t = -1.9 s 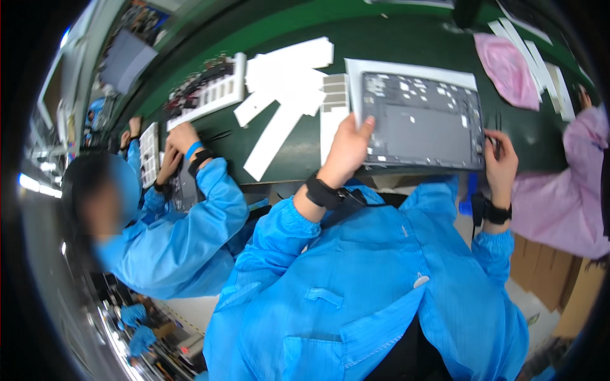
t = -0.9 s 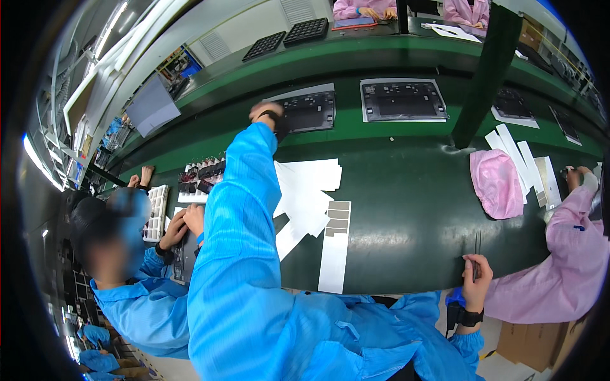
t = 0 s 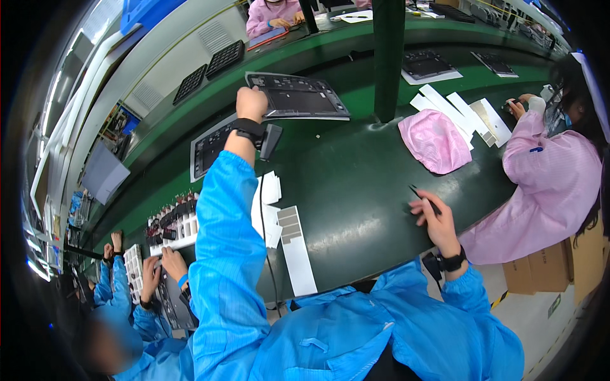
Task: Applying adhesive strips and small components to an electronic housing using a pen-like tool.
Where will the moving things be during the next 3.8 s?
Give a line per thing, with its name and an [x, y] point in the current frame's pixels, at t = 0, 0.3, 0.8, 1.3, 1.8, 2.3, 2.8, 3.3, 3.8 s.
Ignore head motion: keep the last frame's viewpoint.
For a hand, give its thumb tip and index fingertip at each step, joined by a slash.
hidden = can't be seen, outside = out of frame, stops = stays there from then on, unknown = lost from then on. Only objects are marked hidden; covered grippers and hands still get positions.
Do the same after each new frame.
dark tablet housing on white liner: [297, 96] [300, 141] [391, 212] [378, 227] stops
black tweezers: [425, 199] [425, 163] [451, 185] [465, 198] [335, 232] [336, 230] [368, 220] [376, 251] [376, 254]
left hand: [256, 88]/[258, 95] [223, 140]/[235, 139] [348, 225]/[339, 225] [316, 274]/[311, 257] [336, 276]/[331, 257] [337, 276]/[332, 257] [331, 277]/[328, 258] [347, 281]/[338, 257] [349, 283]/[338, 258]
right hand: [424, 199]/[417, 198] [418, 159]/[409, 166] [443, 186]/[445, 188] [469, 179]/[463, 188] [324, 233]/[329, 234] [326, 229]/[330, 231] [362, 212]/[359, 212] [366, 247]/[366, 246] [364, 252]/[364, 249]

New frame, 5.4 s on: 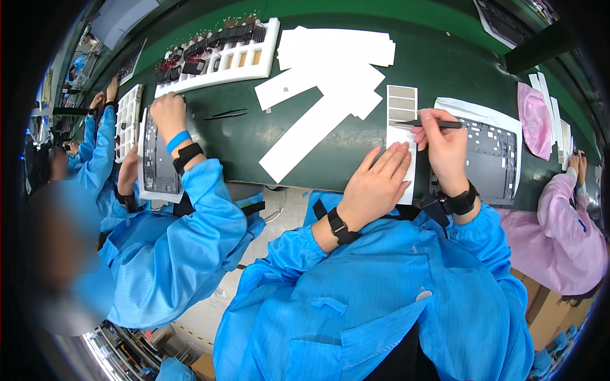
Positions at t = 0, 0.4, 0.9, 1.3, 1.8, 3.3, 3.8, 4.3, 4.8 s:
black tweezers: [430, 124] [526, 173] [525, 191] [523, 190] [523, 191] [518, 157] [441, 113] [448, 111] [442, 113]
left hand: [406, 182]/[410, 154] [427, 190]/[441, 171] [493, 207]/[503, 191] [492, 205]/[498, 189] [492, 205]/[498, 189] [447, 195]/[457, 177] [414, 163]/[418, 136] stops
right hand: [425, 114]/[420, 114] [529, 165]/[523, 163] [524, 182]/[519, 182] [520, 182]/[517, 182] [520, 183]/[517, 182] [527, 150]/[518, 148] [434, 106]/[431, 111] [444, 103]/[438, 108] [436, 106]/[432, 111]

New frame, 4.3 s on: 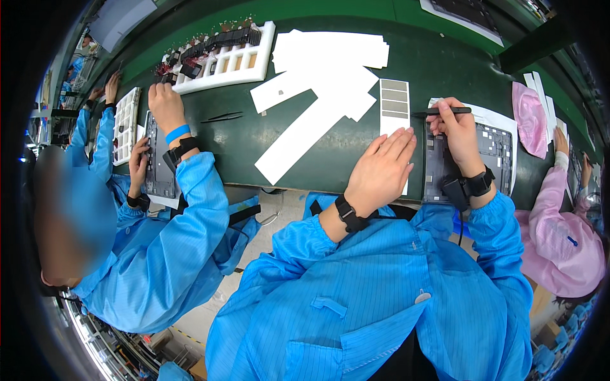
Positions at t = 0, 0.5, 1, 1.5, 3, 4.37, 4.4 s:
black tweezers: [442, 111] [436, 114] [436, 114] [514, 137] [524, 150] [509, 164] [508, 165]
left hand: [409, 165]/[413, 139] [408, 166]/[417, 138] [407, 167]/[416, 137] [406, 163]/[413, 135] [495, 175]/[500, 154] [434, 100]/[427, 106] [435, 99]/[429, 106]
right hand: [438, 103]/[432, 108] [430, 107]/[427, 112] [429, 108]/[424, 107] [512, 129]/[506, 125] [520, 146]/[515, 147] [507, 163]/[509, 167] [507, 163]/[509, 167]

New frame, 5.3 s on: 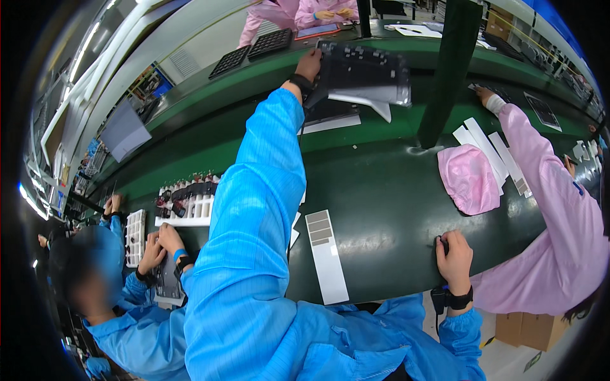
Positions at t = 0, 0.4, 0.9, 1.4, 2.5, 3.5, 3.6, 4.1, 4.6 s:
dark tablet housing on white liner: [362, 73] [417, 44] [399, 97] [356, 155] stops
dark tablet housing on white liner: [329, 111] [329, 111] [329, 111] [279, 108] [361, 172] [397, 244] [404, 243] [393, 253] [393, 253]
black tweezers: [443, 244] [440, 247] [446, 250] [439, 245] [445, 244] [471, 225] [469, 226] [446, 254] [362, 239]
left hand: [320, 50]/[322, 56] [382, 41]/[381, 36] [365, 84]/[357, 85] [231, 117]/[225, 119] [290, 147]/[300, 154] [355, 259]/[346, 238] [345, 272]/[341, 251] [332, 285]/[334, 268] [342, 287]/[345, 269]
right hand: [441, 242]/[445, 242] [440, 245]/[443, 245] [444, 247]/[447, 247] [436, 243]/[439, 242] [465, 213]/[428, 214] [465, 221]/[467, 214] [464, 221]/[467, 213] [454, 241]/[443, 243] [354, 237]/[354, 239]

